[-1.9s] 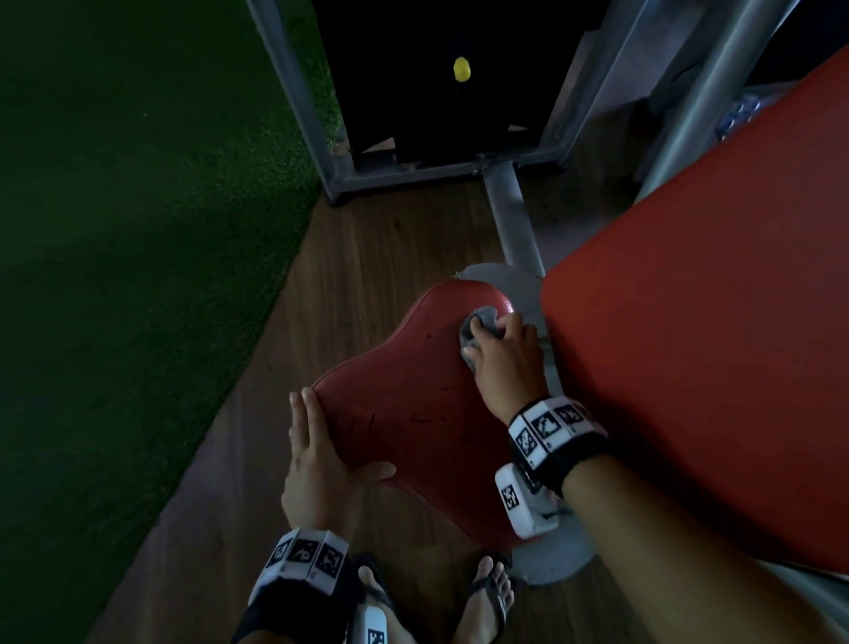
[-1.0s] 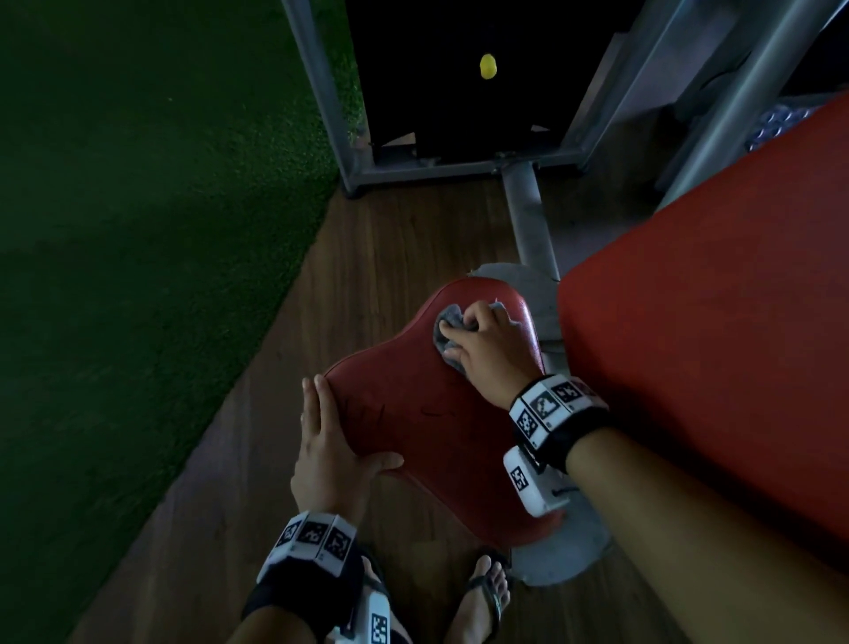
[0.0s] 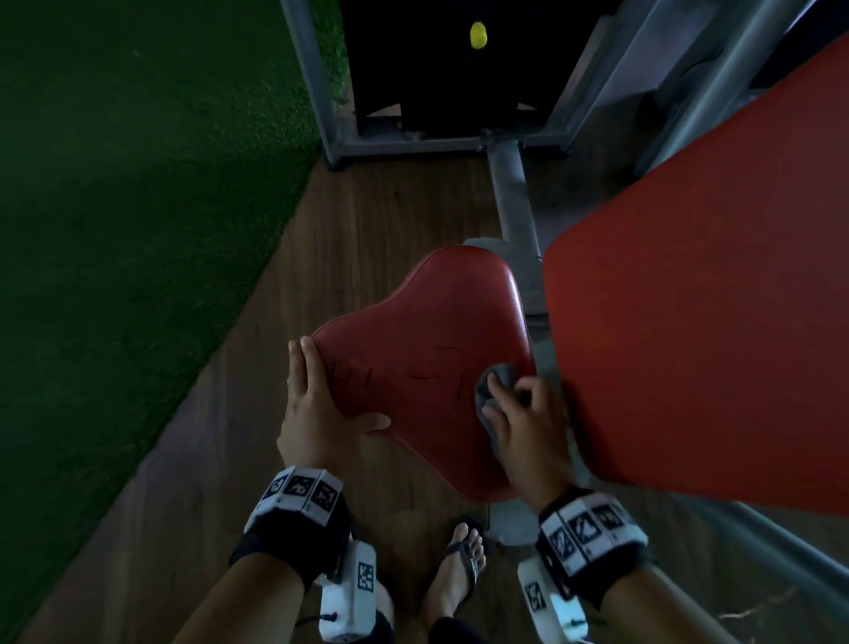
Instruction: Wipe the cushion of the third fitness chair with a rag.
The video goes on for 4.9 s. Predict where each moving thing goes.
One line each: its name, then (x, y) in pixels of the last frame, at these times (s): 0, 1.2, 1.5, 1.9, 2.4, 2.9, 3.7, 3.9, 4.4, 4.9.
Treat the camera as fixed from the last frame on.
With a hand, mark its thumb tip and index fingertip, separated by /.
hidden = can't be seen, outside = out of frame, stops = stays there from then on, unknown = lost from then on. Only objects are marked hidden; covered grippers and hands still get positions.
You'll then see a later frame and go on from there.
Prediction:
grey cleaning rag: (495, 394) (470, 401) (465, 425) (466, 397) (463, 351) (457, 355) (456, 395) (416, 398) (409, 386) (427, 360)
left hand: (389, 418)/(303, 336) (390, 417)/(305, 337) (391, 419)/(303, 338) (390, 422)/(304, 339) (389, 425)/(302, 340) (389, 423)/(301, 340) (339, 417)/(295, 349) (325, 404)/(298, 349) (307, 393)/(299, 351) (316, 398)/(305, 359)
right hand: (489, 408)/(490, 386) (456, 416)/(466, 393) (451, 441)/(460, 419) (455, 414)/(464, 386) (454, 366)/(458, 343) (448, 374)/(451, 349) (448, 410)/(453, 382) (408, 419)/(414, 384) (402, 410)/(410, 377) (415, 375)/(426, 347)

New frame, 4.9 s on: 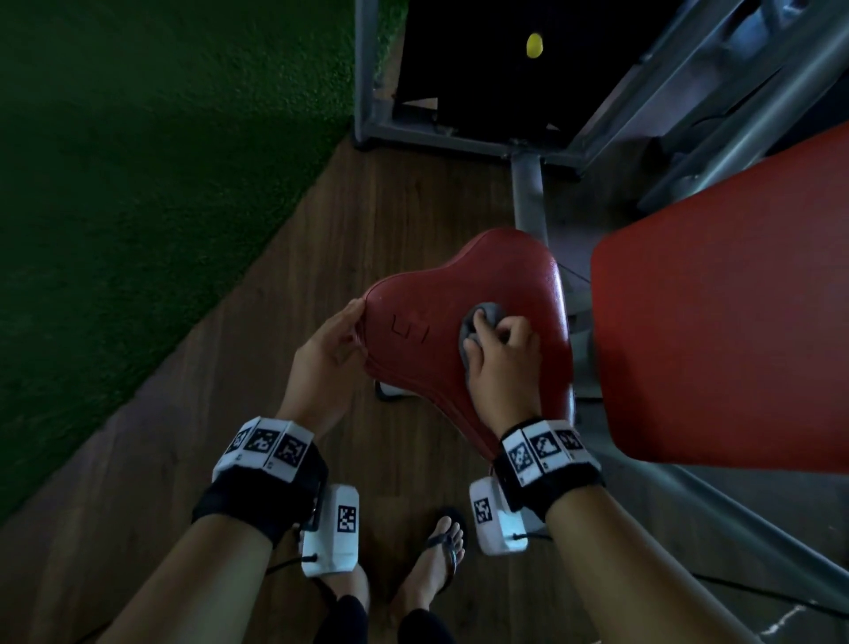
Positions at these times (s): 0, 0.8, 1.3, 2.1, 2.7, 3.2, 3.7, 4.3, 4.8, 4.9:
grey cleaning rag: (480, 328) (550, 381) (518, 458) (529, 456) (515, 455) (556, 405) (511, 364) (514, 344) (467, 390) (466, 395)
left hand: (378, 344)/(366, 307) (372, 350)/(365, 296) (368, 358)/(372, 304) (366, 349)/(365, 298) (367, 347)/(364, 295) (368, 342)/(364, 295) (445, 332)/(447, 295) (527, 400)/(529, 354) (500, 421)/(473, 394) (504, 421)/(470, 395)
right hand: (470, 339)/(478, 316) (524, 402)/(534, 379) (490, 444)/(526, 427) (527, 449)/(562, 445) (499, 445)/(540, 439) (522, 415)/(539, 393) (546, 376)/(552, 343) (567, 433)/(573, 393) stops

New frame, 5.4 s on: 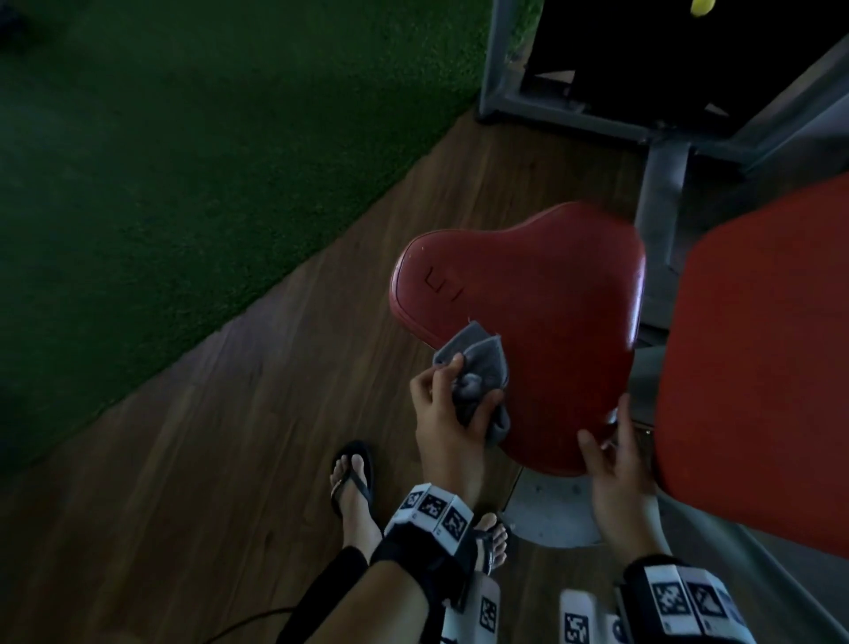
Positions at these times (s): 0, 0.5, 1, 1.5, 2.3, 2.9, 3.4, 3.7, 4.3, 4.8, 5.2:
grey cleaning rag: (475, 374) (480, 372) (485, 382) (485, 383) (444, 346) (420, 324) (402, 274) (404, 276) stops
left hand: (498, 392)/(466, 360) (490, 374)/(467, 351) (495, 391)/(461, 352) (494, 393)/(460, 356) (458, 361)/(418, 327) (431, 339)/(391, 304) (404, 262)/(410, 226) (409, 262)/(416, 234) (406, 258)/(412, 230) (412, 259)/(423, 229) (409, 272)/(421, 244)
right hand: (581, 430)/(624, 390) (580, 428)/(626, 388) (580, 425)/(626, 387) (582, 430)/(625, 387) (581, 429)/(624, 388) (582, 427)/(626, 388) (566, 388)/(634, 378) stops

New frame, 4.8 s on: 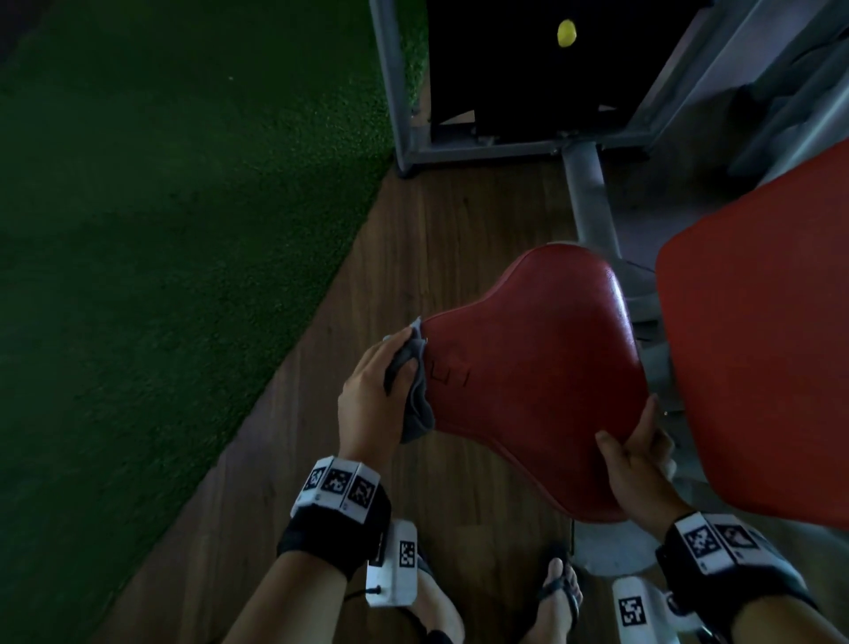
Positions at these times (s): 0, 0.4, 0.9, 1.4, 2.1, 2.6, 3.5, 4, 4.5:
grey cleaning rag: (413, 381) (410, 388) (425, 396) (434, 417) (432, 393) (452, 386) (454, 345) (492, 360) (579, 268)
left hand: (411, 361)/(411, 328) (414, 377)/(415, 344) (433, 397)/(431, 363) (444, 420)/(439, 391) (452, 412)/(448, 378) (471, 403)/(468, 372) (465, 383)/(474, 353) (502, 411)/(521, 387) (595, 320)/(613, 297)

